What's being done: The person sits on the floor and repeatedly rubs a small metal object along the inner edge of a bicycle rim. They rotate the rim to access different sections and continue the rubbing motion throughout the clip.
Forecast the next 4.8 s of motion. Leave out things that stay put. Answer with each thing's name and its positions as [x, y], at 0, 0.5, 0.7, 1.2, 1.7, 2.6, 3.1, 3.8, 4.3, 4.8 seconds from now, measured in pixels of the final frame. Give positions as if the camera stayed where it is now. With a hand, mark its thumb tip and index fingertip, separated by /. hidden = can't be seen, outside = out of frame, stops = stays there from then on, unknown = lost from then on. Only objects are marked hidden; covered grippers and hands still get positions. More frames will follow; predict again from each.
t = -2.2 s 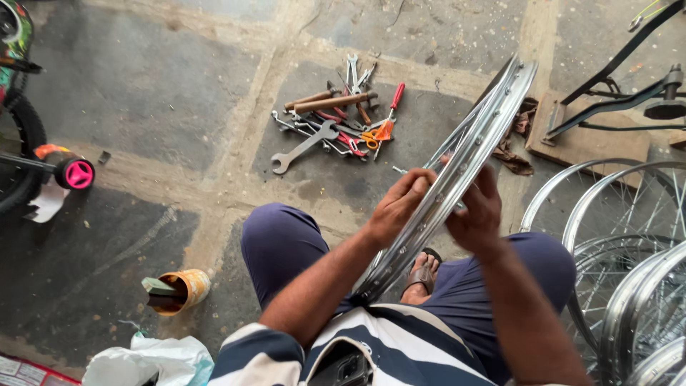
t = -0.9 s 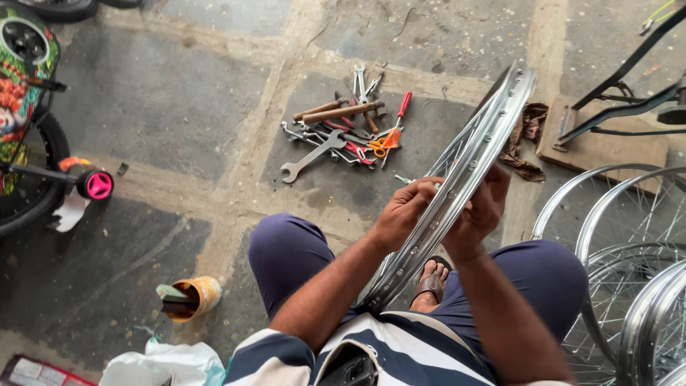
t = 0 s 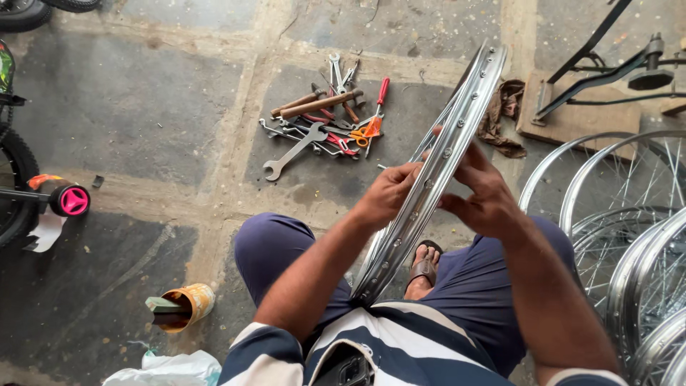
left hand: [419, 171]/[438, 181] [404, 180]/[425, 174] [411, 176]/[430, 182] [439, 200]/[414, 123] [416, 225]/[393, 146] [425, 221]/[408, 142] [423, 225]/[412, 151] [422, 240]/[391, 161] [400, 181]/[421, 175] [412, 190]/[432, 179]
right hand: [434, 203]/[432, 160] [412, 188]/[429, 154] [421, 197]/[418, 159] [426, 181]/[420, 166] [433, 198]/[430, 183] [428, 194]/[419, 180] [439, 173]/[434, 159] [407, 189]/[400, 173] [417, 204]/[419, 177] [428, 215]/[420, 185]

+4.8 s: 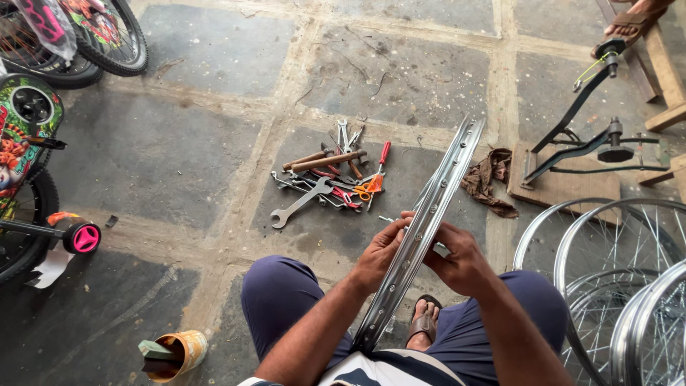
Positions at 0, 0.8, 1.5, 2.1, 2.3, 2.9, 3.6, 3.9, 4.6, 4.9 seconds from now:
chrome spoked bicycle wheel: [419, 234] [416, 237] [417, 227] [420, 230] [422, 232] [418, 220] [422, 223] [417, 225] [419, 220] [419, 228]
left hand: [401, 233]/[420, 223] [401, 221]/[415, 235] [395, 232]/[411, 223] [401, 238]/[413, 237] [399, 233]/[415, 234] [392, 220]/[405, 232] [387, 223]/[410, 236] [389, 237]/[407, 230] [391, 227]/[403, 227] [399, 226]/[419, 240]
right hand: [415, 255]/[408, 227] [398, 236]/[409, 213] [409, 238]/[417, 212] [421, 254]/[420, 230] [414, 244]/[419, 227] [399, 228]/[412, 213] [405, 238]/[410, 222] [403, 242]/[409, 221] [403, 229]/[416, 223] [412, 260]/[405, 225]

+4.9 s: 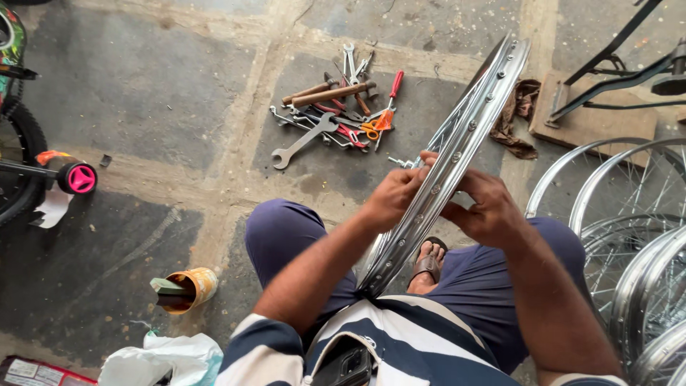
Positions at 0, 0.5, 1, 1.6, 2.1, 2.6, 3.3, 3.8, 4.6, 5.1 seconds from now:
chrome spoked bicycle wheel: [444, 172] [450, 167] [443, 168] [446, 167] [449, 165] [448, 169] [451, 162] [439, 152] stops
left hand: [421, 169]/[442, 185] [410, 177]/[431, 178] [417, 171]/[435, 179] [419, 170]/[441, 183] [397, 166]/[431, 188] [417, 179]/[439, 179] [405, 152]/[418, 136] [419, 221]/[408, 144] [423, 236]/[407, 157] [421, 234]/[410, 159]
right hand: [434, 208]/[430, 169] [422, 180]/[440, 177] [424, 190]/[423, 163] [432, 203]/[428, 165] [411, 184]/[437, 187] [439, 199]/[431, 165] [432, 189]/[436, 174] [441, 194]/[450, 180] [429, 199]/[434, 181] [419, 180]/[429, 164]

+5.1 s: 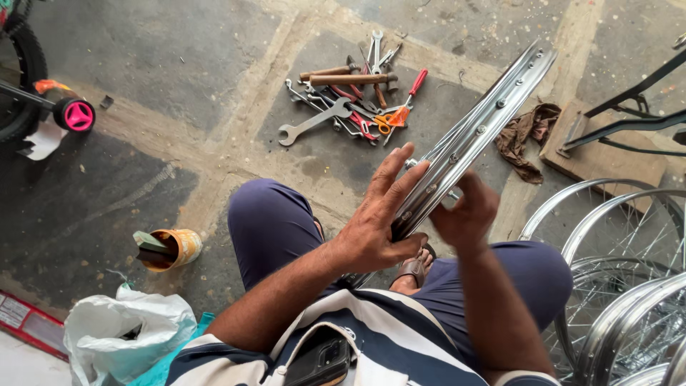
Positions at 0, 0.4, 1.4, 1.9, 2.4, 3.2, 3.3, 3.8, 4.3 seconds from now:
chrome spoked bicycle wheel: [452, 165] [453, 166] [447, 168] [441, 180] [445, 189] [453, 183] [455, 177] stops
left hand: [419, 240]/[422, 162] [414, 239]/[422, 162] [414, 243]/[411, 167] [414, 174]/[432, 155] [435, 171]/[451, 175] [431, 169]/[448, 176] [428, 172]/[450, 169] [430, 169]/[453, 163] [442, 174]/[456, 179]
right hand: [425, 185]/[438, 171] [412, 190]/[425, 170] [442, 178]/[447, 171] [443, 176]/[455, 167] [440, 181]/[459, 147] [437, 180]/[463, 148] [449, 171]/[476, 145] [441, 188]/[461, 150] [451, 197]/[459, 157]

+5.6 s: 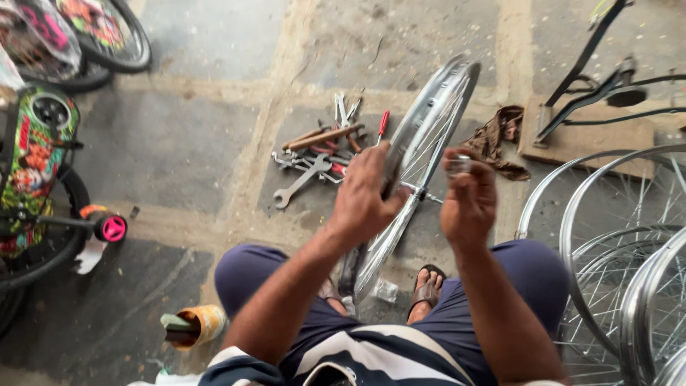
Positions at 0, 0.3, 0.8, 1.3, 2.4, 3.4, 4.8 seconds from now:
chrome spoked bicycle wheel: [413, 184] [429, 196] [417, 199] [376, 189] [388, 193] [389, 200] [402, 198]
small metal axle nut: [459, 165] [558, 200] [464, 210] [377, 197] hidden hidden hidden
left hand: [405, 189]/[386, 139] [408, 173]/[414, 146] [396, 114]/[401, 106] [350, 233]/[319, 177] [387, 248]/[352, 180] [398, 256]/[371, 183] [412, 256]/[389, 180]
right hand: [462, 178]/[463, 166] [547, 211]/[556, 205] [473, 215]/[466, 210] [383, 210]/[385, 201] [392, 196]/[391, 185] [401, 212]/[387, 206] [406, 200]/[403, 184]

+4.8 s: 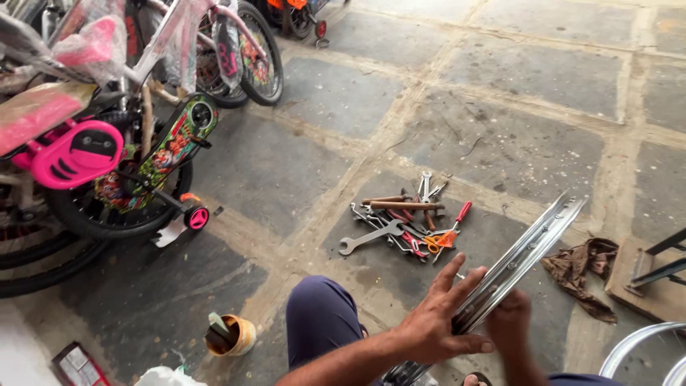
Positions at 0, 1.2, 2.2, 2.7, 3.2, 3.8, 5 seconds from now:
chrome spoked bicycle wheel: [482, 295] [489, 284] [488, 281] [482, 283] [487, 276] [486, 277] [471, 275]
left hand: [489, 358]/[479, 272] [484, 355]/[474, 270] [471, 354]/[464, 267] [469, 357]/[461, 270] [473, 352]/[463, 265] [434, 371]/[433, 294] [464, 335]/[432, 247]
right hand: [481, 298]/[481, 282] [493, 304]/[503, 292] [469, 302]/[484, 293] [470, 305]/[466, 287] [490, 302]/[481, 287] [479, 310]/[483, 298] [465, 300]/[469, 286]

